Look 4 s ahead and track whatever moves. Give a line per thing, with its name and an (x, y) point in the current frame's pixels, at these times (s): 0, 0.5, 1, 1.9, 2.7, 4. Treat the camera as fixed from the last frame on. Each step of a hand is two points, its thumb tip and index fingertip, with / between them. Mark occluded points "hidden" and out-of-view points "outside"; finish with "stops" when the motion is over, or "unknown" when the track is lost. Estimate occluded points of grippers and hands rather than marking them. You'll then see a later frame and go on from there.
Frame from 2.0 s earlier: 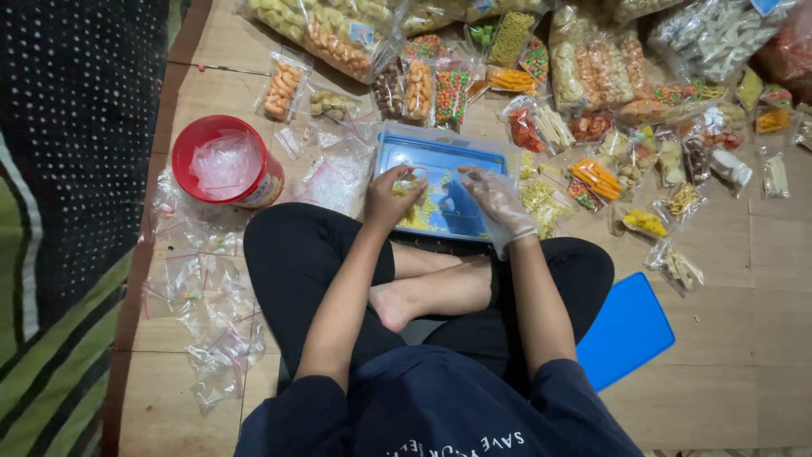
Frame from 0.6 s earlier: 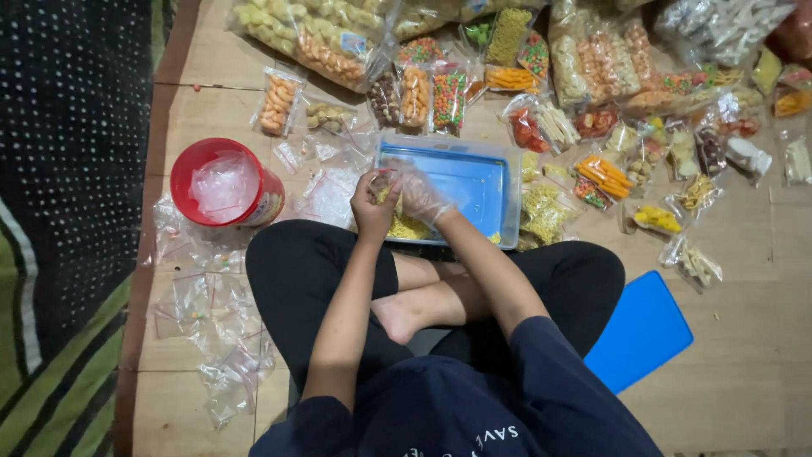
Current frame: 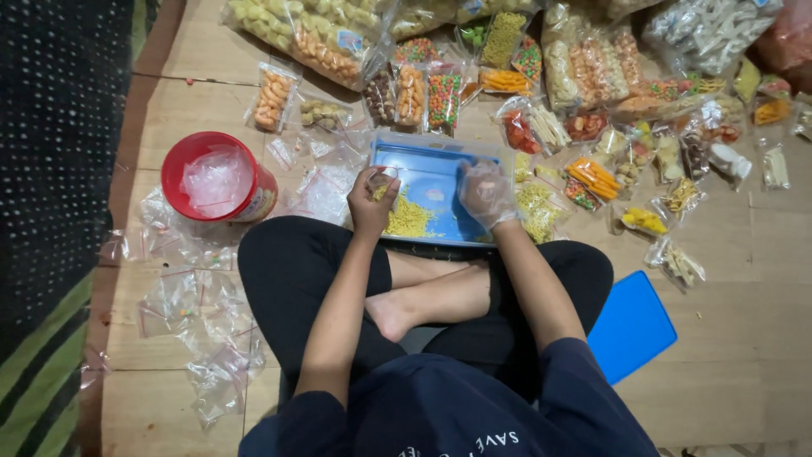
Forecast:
small clear zip bag of yellow snack bits: (381, 185) (382, 186) (382, 186) (381, 187) (385, 187) (412, 204)
left hand: (399, 183)/(382, 171) (399, 182)/(384, 170) (399, 183)/(384, 171) (401, 184)/(386, 172) (405, 185)/(389, 172) (431, 220)/(418, 189)
right hand: (456, 170)/(462, 173) (472, 186)/(475, 164) (466, 194)/(472, 192) (471, 231)/(476, 235) (430, 204)/(445, 204) (438, 202)/(447, 201)

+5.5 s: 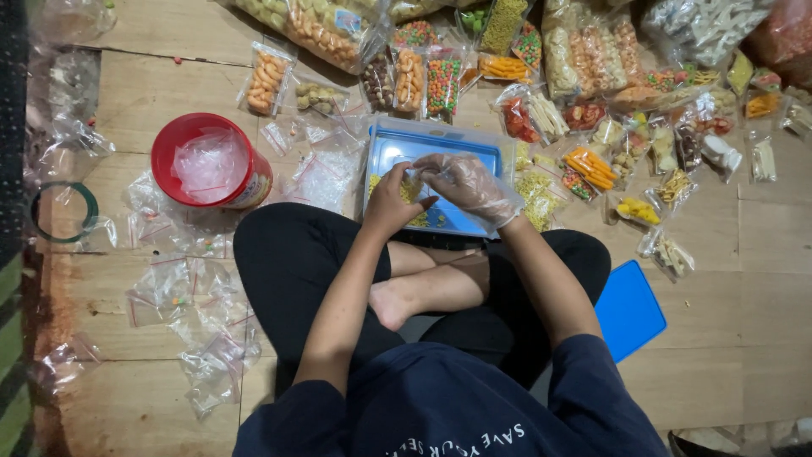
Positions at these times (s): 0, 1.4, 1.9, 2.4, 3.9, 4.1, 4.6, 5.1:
small clear zip bag of yellow snack bits: (411, 185) (424, 189) (427, 189) (424, 195) (390, 181) (392, 181) (407, 187) (418, 195)
left hand: (435, 201)/(415, 166) (428, 205)/(423, 192) (434, 210)/(427, 176) (422, 212)/(429, 190) (413, 192)/(394, 166) (411, 190)/(394, 170) (428, 198)/(407, 165) (429, 210)/(423, 172)
right hand: (423, 177)/(415, 164) (442, 182)/(440, 173) (443, 173)/(445, 171) (428, 186)/(423, 155) (384, 216)/(401, 203) (396, 209)/(406, 199) (443, 190)/(444, 185) (429, 198)/(433, 190)

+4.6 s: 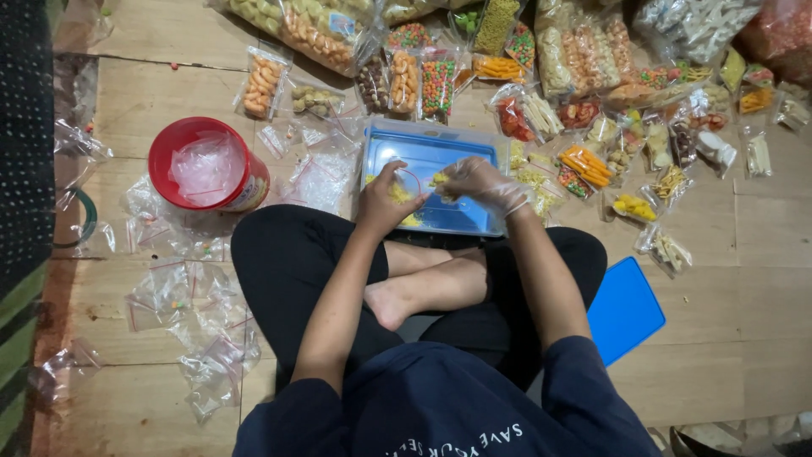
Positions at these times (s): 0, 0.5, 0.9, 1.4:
left hand: (425, 198)/(403, 166) (426, 211)/(419, 173) (428, 207)/(416, 172) (431, 202)/(406, 168)
right hand: (439, 190)/(441, 185) (425, 199)/(430, 190) (425, 183)/(424, 181) (421, 171)/(409, 167)

